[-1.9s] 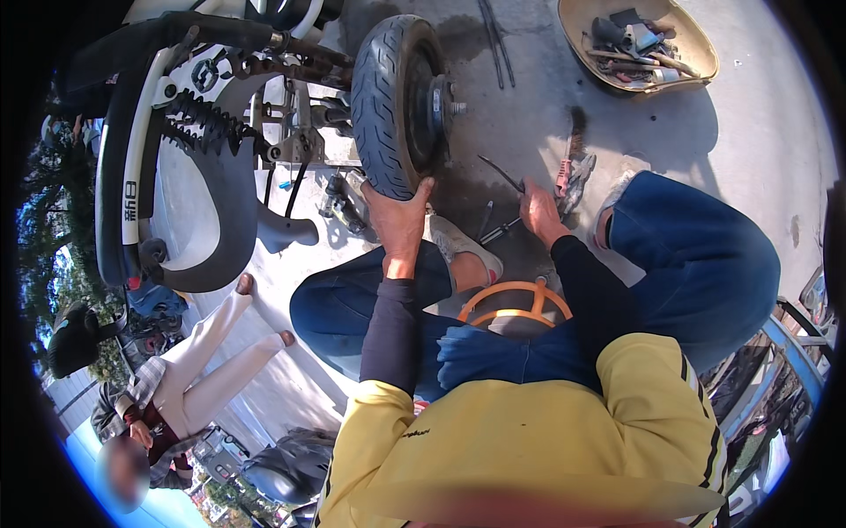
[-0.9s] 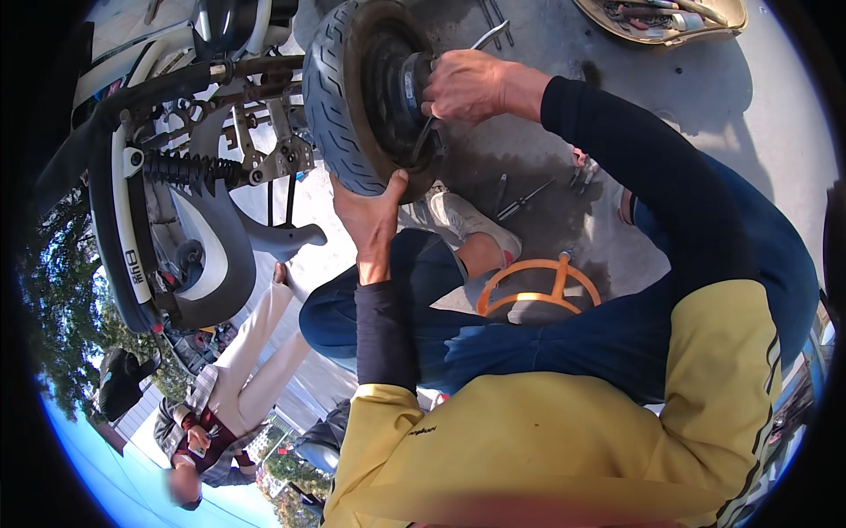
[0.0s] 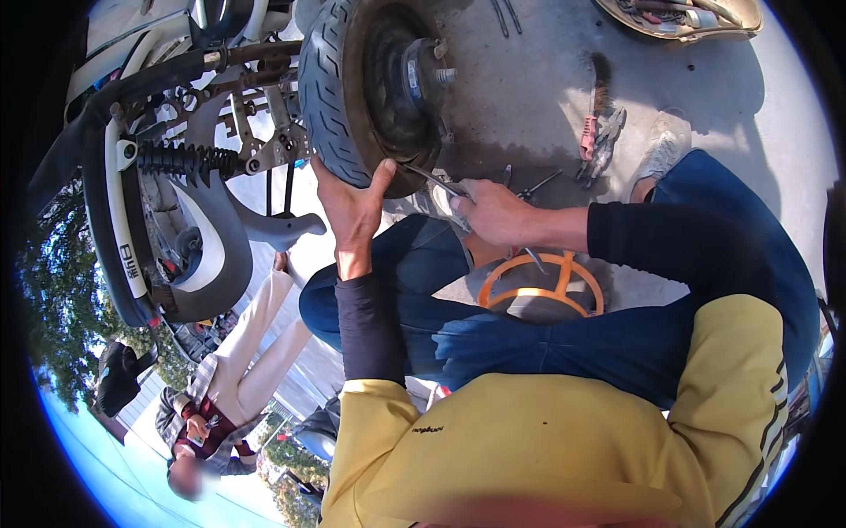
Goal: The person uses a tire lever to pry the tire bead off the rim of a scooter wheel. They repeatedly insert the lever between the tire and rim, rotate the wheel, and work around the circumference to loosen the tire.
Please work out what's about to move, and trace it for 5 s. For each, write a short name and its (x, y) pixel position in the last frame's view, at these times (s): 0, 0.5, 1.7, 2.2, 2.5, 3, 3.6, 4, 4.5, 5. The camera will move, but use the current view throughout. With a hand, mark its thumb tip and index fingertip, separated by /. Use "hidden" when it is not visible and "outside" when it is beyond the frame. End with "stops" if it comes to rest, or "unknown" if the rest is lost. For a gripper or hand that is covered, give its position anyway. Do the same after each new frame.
curved steel tire lever: (473, 201) (426, 242) (447, 99) (436, 92) (433, 87) (438, 81) (436, 81) (442, 83) (452, 80) (440, 147)
left hand: (394, 159)/(327, 138) (429, 205)/(350, 179) (403, 158)/(353, 146) (402, 156)/(354, 144) (396, 154)/(345, 142) (396, 155)/(342, 144) (394, 160)/(343, 140) (393, 155)/(333, 142) (386, 153)/(324, 150) (389, 166)/(339, 153)
right hand: (454, 198)/(461, 203) (407, 226)/(407, 230) (460, 128)/(464, 126) (441, 122)/(442, 120) (430, 119)/(432, 115) (445, 106)/(446, 106) (441, 115)/(439, 115) (454, 108)/(454, 107) (459, 83)/(471, 81) (424, 145)/(431, 153)

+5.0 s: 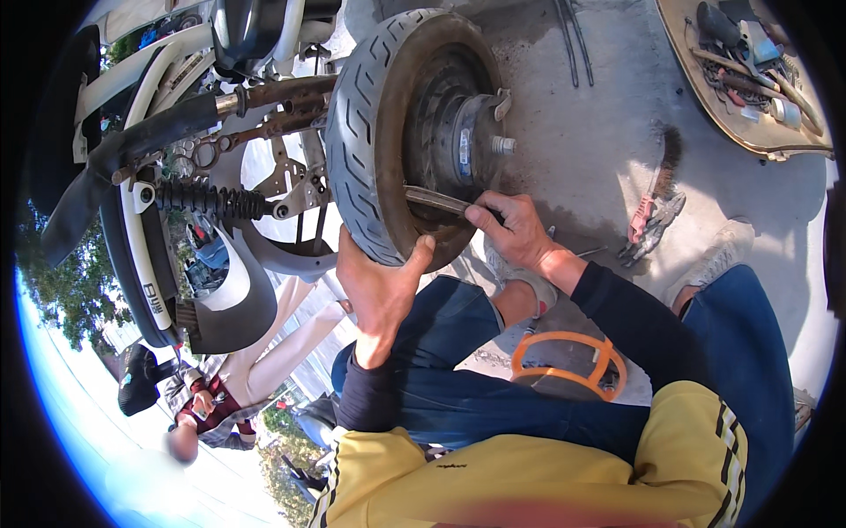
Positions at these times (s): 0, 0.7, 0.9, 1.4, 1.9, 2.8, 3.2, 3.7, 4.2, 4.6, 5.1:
curved steel tire lever: (484, 214) (464, 219) (465, 215) (447, 320) (392, 354) (437, 337) (479, 325) (458, 334) (369, 404) (582, 206) (510, 202)
left hand: (425, 238)/(373, 211) (424, 244)/(368, 213) (426, 244)/(366, 211) (408, 224)/(344, 196) (409, 193)/(348, 178) (427, 207)/(374, 185) (438, 206)/(379, 177) (436, 209)/(382, 181) (436, 204)/(372, 178) (438, 204)/(373, 176) (433, 217)/(373, 193)
right hand: (467, 212)/(474, 215) (449, 217)/(455, 223) (449, 215)/(460, 221) (436, 294)/(411, 277) (397, 297)/(380, 271) (460, 279)/(451, 309) (505, 269)/(508, 307) (488, 294)/(484, 325) (380, 392)/(379, 408) (609, 216)/(608, 196) (547, 167)/(544, 155)

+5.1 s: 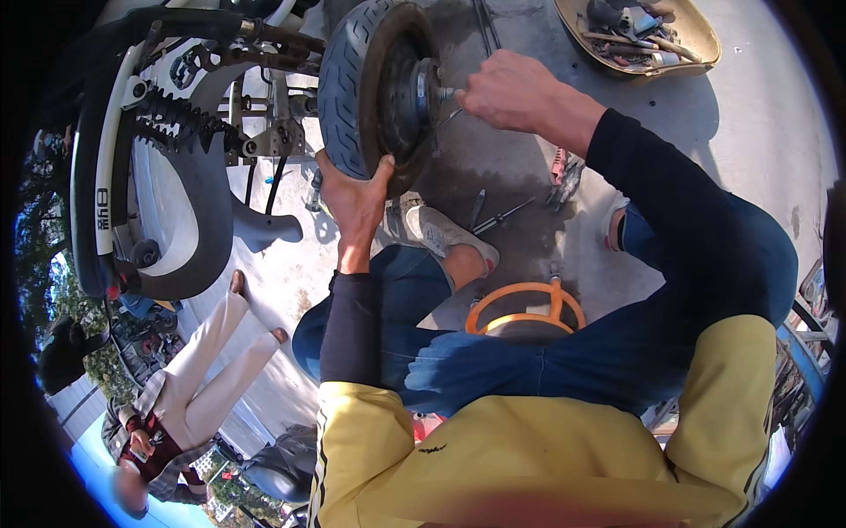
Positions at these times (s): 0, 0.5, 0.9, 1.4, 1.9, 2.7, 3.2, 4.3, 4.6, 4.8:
curved steel tire lever: (463, 108) (422, 102) (428, 102) (496, 115) (533, 157) stops
flat hooked metal bead tool: hidden hidden hidden hidden hidden hidden hidden hidden outside (420, 64)
left hand: (388, 157)/(331, 144) (388, 160)/(329, 143) (389, 160)/(323, 139) (381, 156)/(318, 137) (382, 146)/(330, 128) (363, 132)/(334, 119) (358, 133)/(329, 116) (363, 126)/(337, 111) (364, 118)/(337, 103) (360, 114)/(333, 98)
right hand: (482, 101)/(478, 95) (438, 85)/(445, 79) (452, 86)/(456, 79) (516, 114)/(522, 105) (332, 140)/(307, 97) (308, 120)/(316, 96) outside (632, 32)/(638, 39) outside (422, 79)/(426, 53)

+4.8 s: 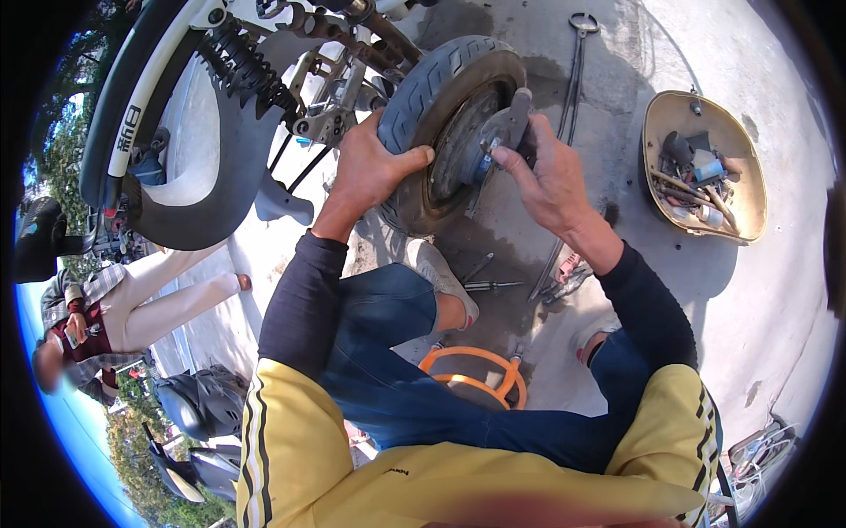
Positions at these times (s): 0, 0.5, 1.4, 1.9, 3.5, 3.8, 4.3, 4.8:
curved steel tire lever: (549, 264) (549, 264) (549, 264) (549, 264) (589, 250) (562, 209) (516, 202) (493, 201)
flat hooked metal bead tool: (502, 129) (448, 140) (445, 149) (464, 121) (444, 189) stops
left hand: (426, 152)/(405, 117) (432, 154)/(410, 121) (435, 166)/(402, 132) (443, 138)/(393, 95) (437, 215)/(391, 179) (435, 230)/(401, 200) (433, 228)/(402, 194) (439, 222)/(398, 188)
right hand: (499, 152)/(515, 128) (463, 158)/(471, 135) (458, 159)/(469, 148) (463, 135)/(482, 117) (571, 243)/(569, 238) (571, 214)/(575, 209) (517, 222)/(520, 214) (501, 226)/(501, 217)

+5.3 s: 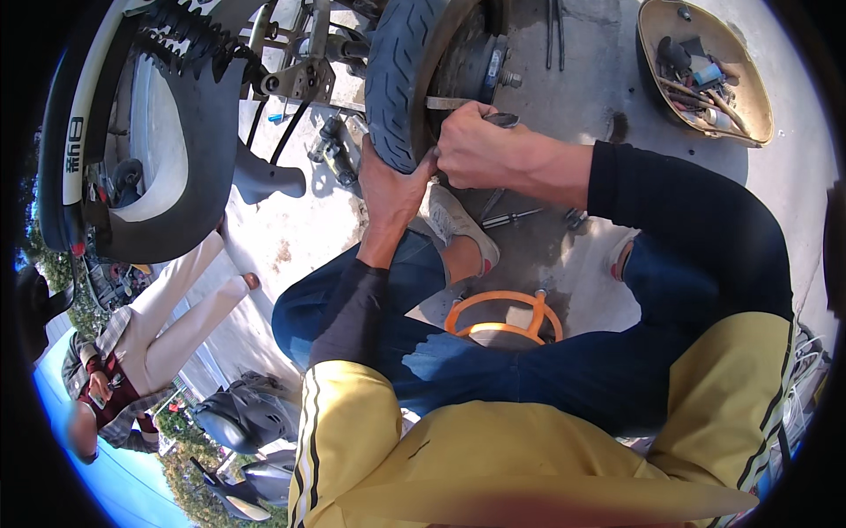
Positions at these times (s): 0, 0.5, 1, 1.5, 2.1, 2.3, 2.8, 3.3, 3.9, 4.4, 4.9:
scooter wheel with black tire: (434, 77) (437, 71) (435, 59) (435, 58) (425, 64) (436, 52) (439, 56) (440, 55) (444, 55) (432, 47) (434, 62)
curved steel tire lever: (476, 135) (528, 170) (481, 190) (443, 206) (485, 262) (532, 173) (522, 115) (498, 125) (479, 174) (455, 176) (450, 198)
left hand: (439, 149)/(382, 127) (437, 141)/(381, 117) (423, 126)/(377, 102) (430, 138)/(381, 113) (414, 126)/(383, 114) (424, 119)/(393, 106) (432, 126)/(399, 114) (431, 124)/(400, 113) (431, 127)/(397, 113) (418, 117)/(357, 96) (416, 150)/(385, 128)
right hand: (482, 155)/(482, 150) (534, 182)/(552, 192) (477, 202)/(484, 215) (431, 222)/(429, 239) (477, 240)/(474, 240) (522, 177)/(528, 181) (516, 132)/(521, 132) (498, 145)/(503, 145) (475, 186)/(485, 196) (453, 193)/(456, 204) (439, 213)/(437, 220)

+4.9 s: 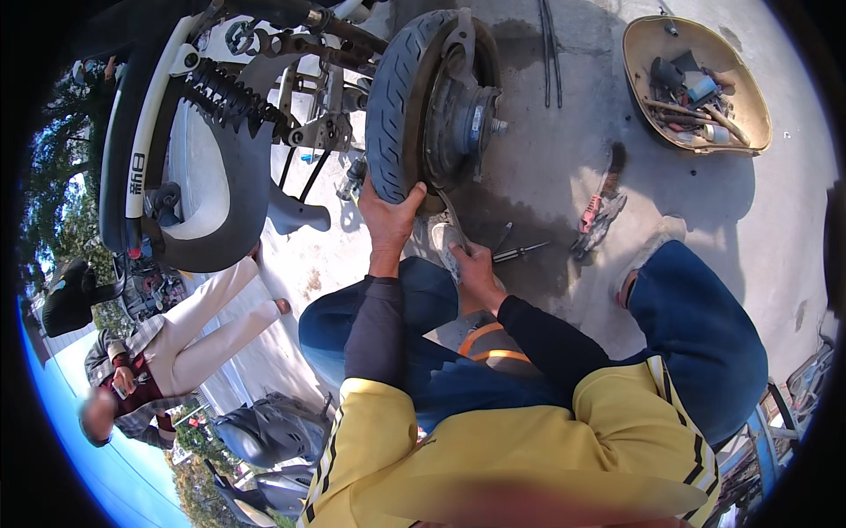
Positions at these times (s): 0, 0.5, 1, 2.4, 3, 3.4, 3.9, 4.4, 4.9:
curved steel tire lever: (459, 231) (467, 208) (473, 212) (461, 213) (457, 229) (463, 209) (463, 219) stops
left hand: (421, 188)/(395, 169) (427, 133)/(373, 125) (426, 131)/(381, 124) (423, 144)/(372, 132) (421, 172)/(392, 149) (421, 177)/(395, 157) (427, 170)/(398, 152) (428, 179)/(399, 161) (432, 173)/(402, 158)
right hand: (451, 244)/(450, 252) (463, 221)/(471, 237) (469, 226)/(476, 242) (469, 226)/(469, 246) (448, 240)/(449, 249) (460, 213)/(467, 218) (445, 121)/(413, 65) (429, 109)/(372, 100) (430, 142)/(382, 126)

